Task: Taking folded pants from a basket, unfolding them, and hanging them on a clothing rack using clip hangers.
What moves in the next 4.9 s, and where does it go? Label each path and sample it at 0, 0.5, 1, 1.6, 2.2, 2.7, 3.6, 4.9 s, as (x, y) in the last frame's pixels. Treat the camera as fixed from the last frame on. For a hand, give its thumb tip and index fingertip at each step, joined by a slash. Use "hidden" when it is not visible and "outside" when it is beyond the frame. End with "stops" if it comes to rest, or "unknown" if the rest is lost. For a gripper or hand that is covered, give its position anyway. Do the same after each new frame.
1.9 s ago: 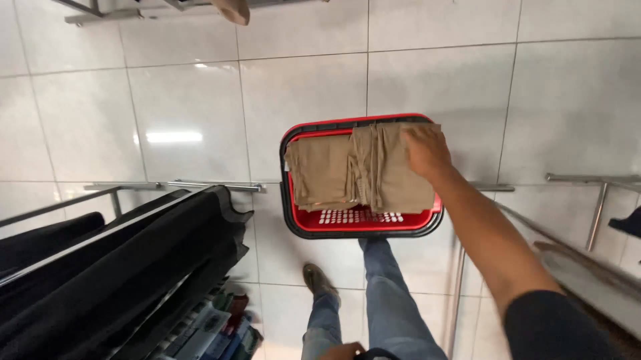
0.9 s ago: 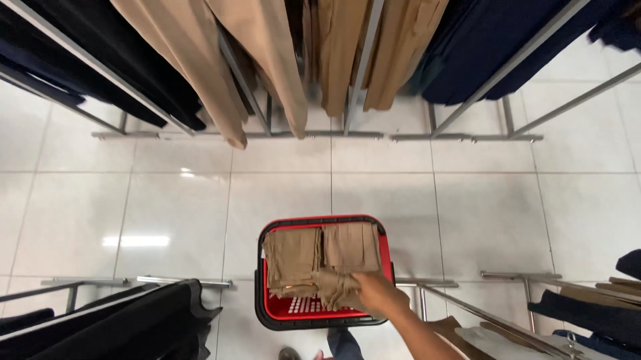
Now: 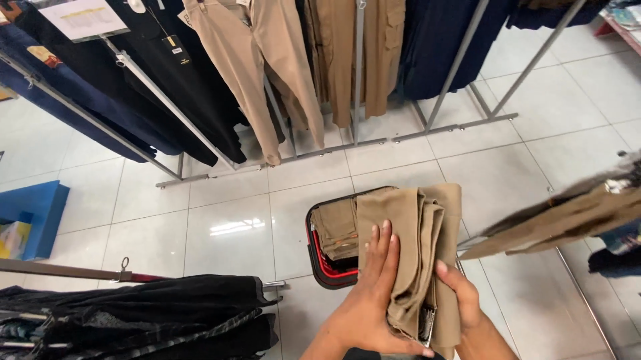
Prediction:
khaki pants: (416, 260) (406, 285) (367, 264) (317, 274) (331, 289) (338, 266) (369, 272) (352, 257)
left hand: (427, 351)/(394, 237) (411, 345)/(380, 270) (246, 280)/(261, 250) (281, 286)/(296, 257) (314, 295)/(326, 270) (323, 308)/(349, 270) (196, 304)/(220, 271) (314, 280)/(291, 243)
right hand: (437, 264)/(406, 256) (423, 290)/(397, 264) (457, 282)/(437, 272) (413, 284)/(405, 259) (350, 300)/(366, 232) (329, 359)/(366, 259) (463, 230)/(443, 207) (393, 241)/(371, 219)

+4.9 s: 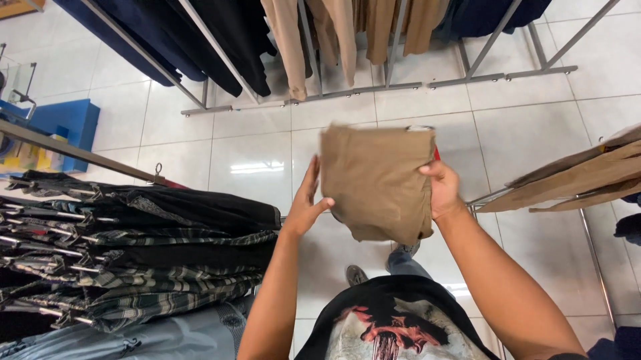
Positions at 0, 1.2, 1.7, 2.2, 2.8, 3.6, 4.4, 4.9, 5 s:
khaki pants: (378, 182) (386, 195) (399, 182) (404, 201) (405, 199) (385, 170) (388, 178) stops
left hand: (338, 197)/(318, 163) (363, 203)/(358, 177) (307, 171)/(323, 165) (329, 207)/(340, 198) (346, 192)/(352, 192) (339, 151)/(335, 152) (386, 227)/(380, 228) (341, 283)/(345, 272) (353, 276)/(356, 266)
right hand: (422, 169)/(402, 148) (433, 177)/(415, 144) (492, 125)/(472, 134) (474, 174)/(460, 181) (473, 165)/(460, 171) (413, 121)/(414, 120) (426, 222)/(424, 214) outside/(457, 353) outside

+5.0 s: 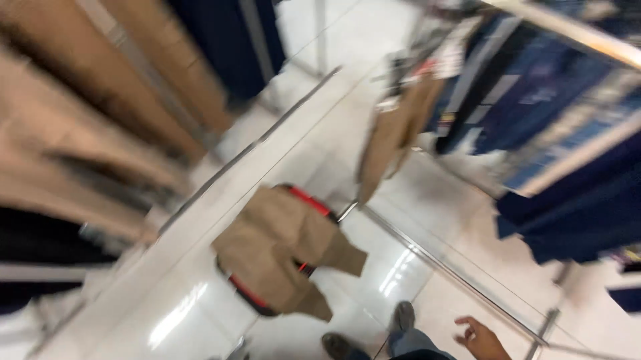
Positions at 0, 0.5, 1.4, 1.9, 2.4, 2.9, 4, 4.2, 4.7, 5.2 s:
black and metal clip hanger: hidden hidden outside outside outside (603, 227) (599, 272) (632, 325) outside outside
left hand: outside/(314, 344) (441, 267)/(434, 256) outside outside outside (579, 288)/(563, 296) (572, 336)/(552, 341) outside outside outside
right hand: (457, 336)/(454, 323) outside outside outside outside outside outside outside outside outside

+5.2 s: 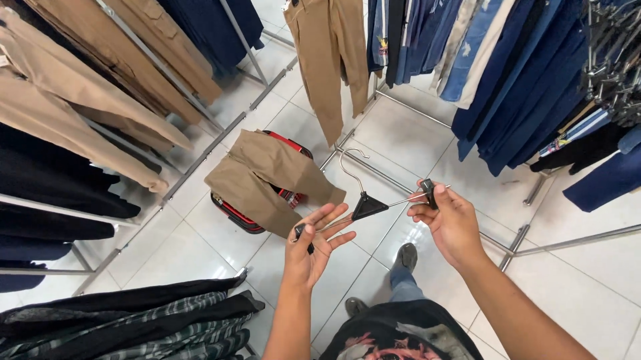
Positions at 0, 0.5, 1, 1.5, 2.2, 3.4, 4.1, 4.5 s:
black and metal clip hanger: (368, 207) (362, 204) (358, 218) (352, 217) (343, 232) (363, 204) (361, 167) (365, 157)
left hand: (311, 224)/(331, 206) (315, 218)/(334, 199) (346, 225)/(356, 205) (329, 217)/(346, 215) (340, 274)/(338, 218) (329, 201)/(325, 185) (341, 165)/(329, 164) (351, 153)/(333, 160)
right hand: (441, 185)/(420, 183) (422, 192)/(405, 192) (392, 213)/(380, 207) (362, 220)/(366, 208) (380, 250)/(401, 210) (356, 199)/(357, 202) (358, 174)/(356, 183) (361, 163)/(357, 171)

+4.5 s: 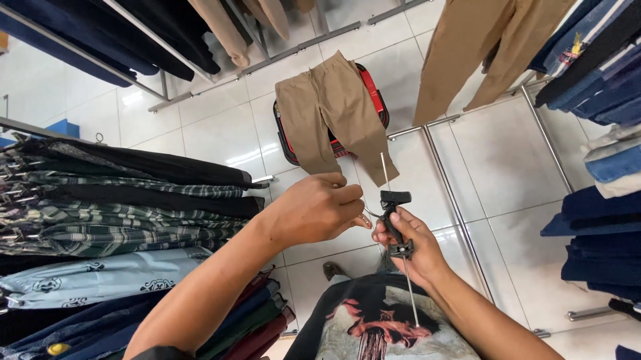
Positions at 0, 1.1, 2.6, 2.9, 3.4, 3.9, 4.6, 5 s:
black and metal clip hanger: (395, 224) (377, 215) (347, 206) (328, 197) (308, 175) (311, 133) (319, 69) (313, 69)
left hand: (372, 225)/(351, 213) (356, 185)/(339, 203) (329, 209)/(338, 188) (310, 201)/(320, 183) (305, 178)/(313, 169) (291, 167)/(292, 163) (286, 99)/(281, 104) (282, 95)/(281, 97)
right hand: (393, 215)/(384, 219) (386, 207)/(374, 196) (378, 214)/(378, 207) (357, 203)/(356, 201) (293, 185)/(288, 160) (299, 143)/(302, 131) (318, 74)/(316, 71) (313, 73)/(310, 72)

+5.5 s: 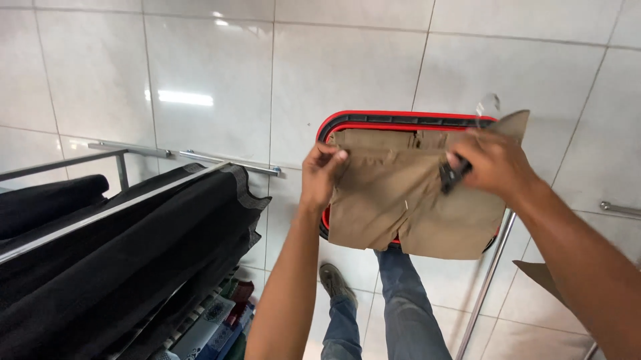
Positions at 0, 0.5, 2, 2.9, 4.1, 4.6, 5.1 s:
khaki pants: (416, 198) outside outside outside outside outside outside
black and metal clip hanger: (459, 168) outside outside outside outside outside outside
left hand: (346, 155)/(337, 156) outside outside outside outside outside outside
right hand: (470, 162)/(457, 161) outside outside outside outside outside outside

